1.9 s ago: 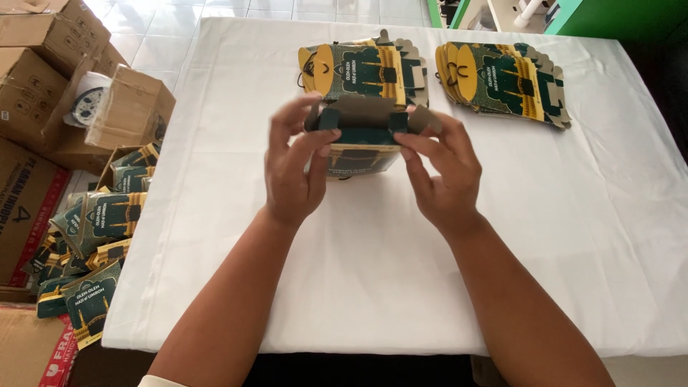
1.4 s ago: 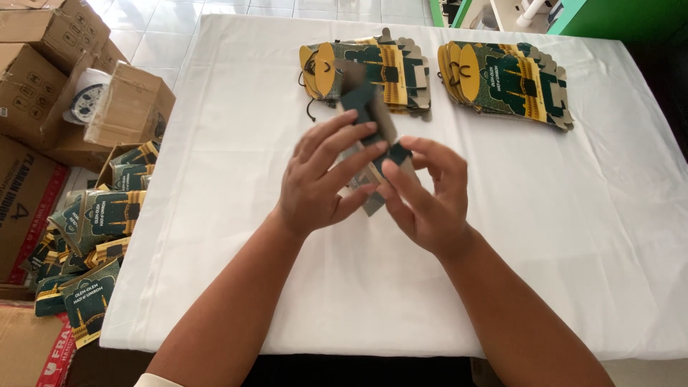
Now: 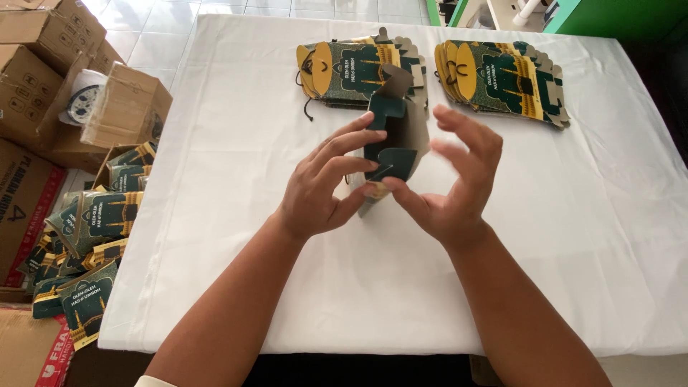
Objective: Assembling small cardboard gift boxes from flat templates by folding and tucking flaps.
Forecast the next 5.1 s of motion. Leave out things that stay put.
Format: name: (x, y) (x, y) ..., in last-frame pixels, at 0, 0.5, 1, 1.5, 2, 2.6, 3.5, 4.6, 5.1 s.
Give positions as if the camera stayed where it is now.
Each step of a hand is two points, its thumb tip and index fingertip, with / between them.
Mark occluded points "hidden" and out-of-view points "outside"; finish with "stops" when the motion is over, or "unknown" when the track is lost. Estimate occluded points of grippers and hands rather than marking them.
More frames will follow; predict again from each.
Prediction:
green and yellow cardboard gift box: (391, 142) (378, 138) (381, 136) (396, 128) (369, 148) (365, 150) (382, 145) (382, 159) (366, 150)
left hand: (373, 185)/(373, 170) (363, 173)/(366, 169) (355, 173)/(327, 109) (373, 176)/(360, 133) (380, 199)/(378, 168) (372, 195)/(368, 178) (357, 165)/(353, 143) (375, 182)/(347, 173) (369, 169)/(368, 145)
right hand: (389, 178)/(423, 153) (388, 170)/(383, 161) (364, 187)/(378, 160) (417, 136)/(416, 122) (393, 182)/(384, 168) (386, 183)/(385, 177) (406, 154)/(402, 145) (381, 162)/(393, 176) (386, 164)/(379, 131)

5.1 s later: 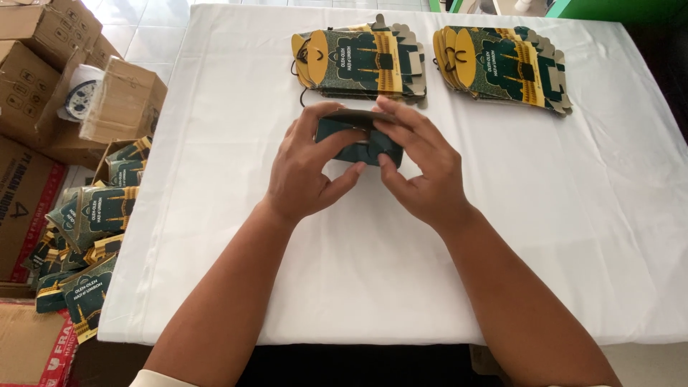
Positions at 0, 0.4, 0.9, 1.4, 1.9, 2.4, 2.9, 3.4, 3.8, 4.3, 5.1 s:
green and yellow cardboard gift box: (360, 139) (359, 142) (356, 140) (357, 144) (349, 133) (364, 122) (358, 129) (370, 157) (374, 157) (377, 159) (371, 143)
left hand: (364, 159)/(363, 134) (371, 163)/(368, 143) (368, 158)/(363, 147) (366, 157)/(362, 151) (356, 140)/(352, 146) (355, 153)/(344, 115) (336, 138)/(314, 106) (380, 204)/(354, 149) (374, 202)/(352, 156) (377, 202)/(357, 156) (373, 182)/(346, 125)
right hand: (381, 153)/(373, 119) (373, 152)/(370, 130) (371, 151)/(365, 131) (371, 153)/(370, 132) (365, 162)/(368, 138) (391, 142)/(396, 117) (369, 170)/(384, 131) (387, 169)/(380, 132) (378, 158)/(392, 139) (390, 147)/(393, 137) (374, 169)/(393, 123)

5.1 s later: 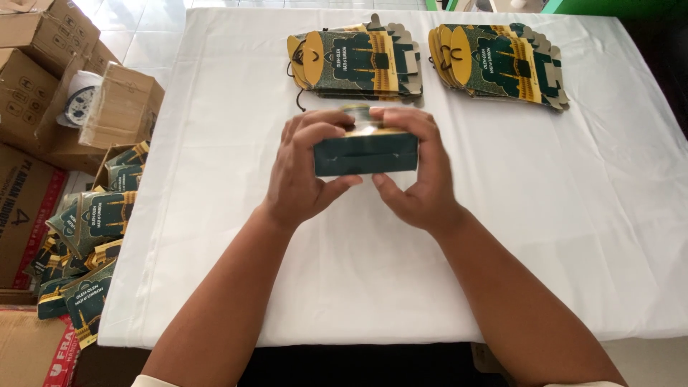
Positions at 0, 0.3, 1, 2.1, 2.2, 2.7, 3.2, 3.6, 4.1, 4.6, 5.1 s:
green and yellow cardboard gift box: (365, 144) (363, 141) (352, 73) (372, 148) (375, 151) (375, 154) (350, 131) (334, 120) (358, 148) (354, 137) (356, 140)
left hand: (368, 183)/(340, 127) (371, 185)/(344, 135) (343, 131)/(313, 107) (386, 184)/(349, 109) (383, 186)/(353, 112) (376, 181)/(355, 115) (356, 156)/(320, 95) (355, 146)/(298, 86) (374, 174)/(342, 111) (380, 166)/(314, 92) (341, 138)/(338, 114)
right hand: (369, 170)/(387, 123) (373, 171)/(389, 137) (369, 142)/(367, 149) (436, 106)/(405, 105) (428, 110)/(406, 111) (419, 122)/(412, 107) (387, 134)/(384, 131) (400, 123)/(400, 123) (399, 183)/(374, 134) (393, 142)/(391, 122) (382, 138)/(376, 114)

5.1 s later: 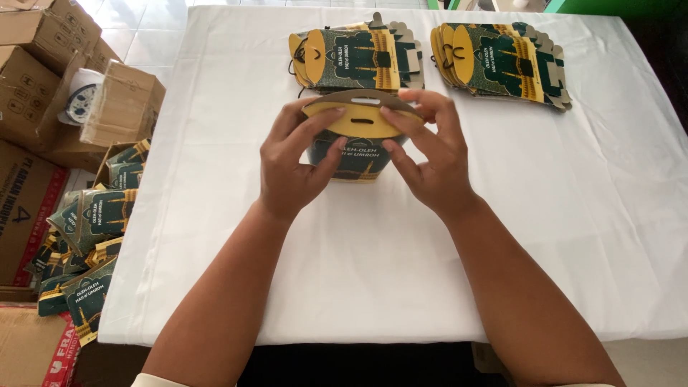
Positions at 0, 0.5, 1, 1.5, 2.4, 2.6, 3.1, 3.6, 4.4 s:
green and yellow cardboard gift box: (359, 138) (360, 141) (361, 140) (362, 146) (358, 146) (324, 152) outside (16, 223) (81, 266)
left hand: (344, 135)/(342, 111) (348, 141)/(340, 126) (348, 140)/(327, 101) (347, 138)/(337, 135) (360, 148)/(352, 104) (348, 165)/(311, 97) outside (107, 141)/(71, 123) (355, 161)/(346, 137)
right hand: (385, 136)/(379, 112) (390, 135)/(392, 111) (390, 138)/(409, 84) (388, 137)/(396, 126) (377, 144)/(391, 112) (378, 145)/(392, 115) (359, 173)/(366, 117) (358, 181)/(355, 143) (509, 76)/(513, 83)

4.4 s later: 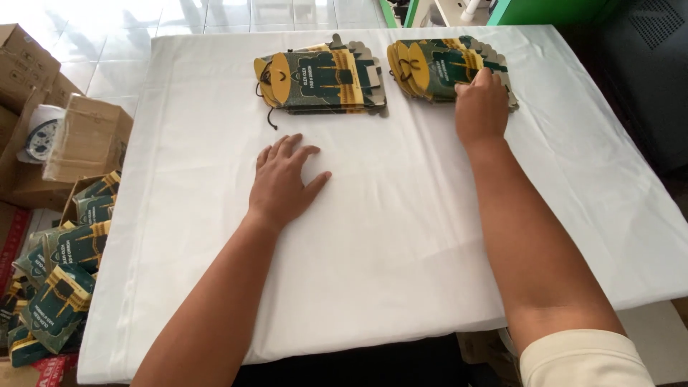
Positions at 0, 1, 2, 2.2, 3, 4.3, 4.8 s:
green and yellow cardboard gift box: (451, 71) (293, 126) (320, 149) (318, 148) (315, 139) (328, 127) (333, 129)
left hand: (326, 173)/(316, 151) (272, 136)/(270, 127) (332, 183)/(303, 127) (327, 177)/(298, 130) (274, 148)/(291, 143) (343, 177)/(331, 159) (338, 183)/(308, 136)
right hand: (460, 84)/(465, 89) (345, 155)/(344, 132) (331, 171)/(330, 145) (331, 172)/(322, 158) (354, 146)/(348, 132) (349, 167)/(343, 157) (338, 183)/(353, 163)

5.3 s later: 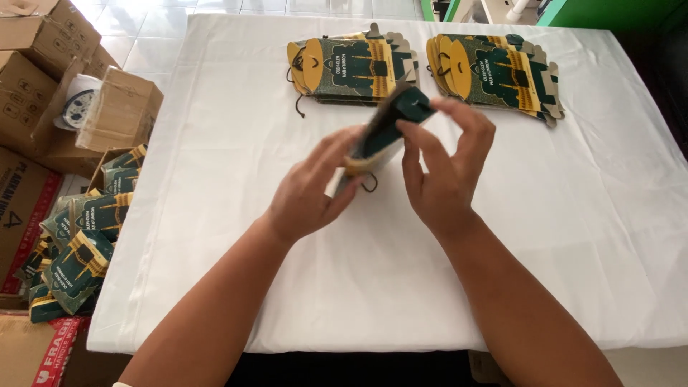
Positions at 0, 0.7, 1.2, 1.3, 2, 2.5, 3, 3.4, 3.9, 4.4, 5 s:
green and yellow cardboard gift box: (385, 131) (365, 141) (360, 135) (359, 131) (374, 151) (379, 158) (380, 158) (367, 155) (359, 155) (361, 156) (355, 136)
left hand: (362, 179)/(358, 132) (359, 183)/(350, 164) (365, 191)/(341, 162) (369, 186)/(340, 154) (342, 168)/(349, 147) (364, 181)/(345, 173) (364, 182)/(341, 174) (363, 175)/(360, 136) (361, 169)/(364, 140) (373, 180)/(366, 158) (347, 162)/(337, 119)
right hand: (409, 135)/(402, 131) (380, 174)/(388, 165) (378, 191)/(367, 175) (383, 207)/(356, 175) (391, 149)/(386, 144) (371, 158)/(382, 167) (372, 168)/(384, 175) (427, 172)/(367, 143) (379, 164)/(377, 152) (374, 161)/(374, 147) (380, 161)/(388, 131)

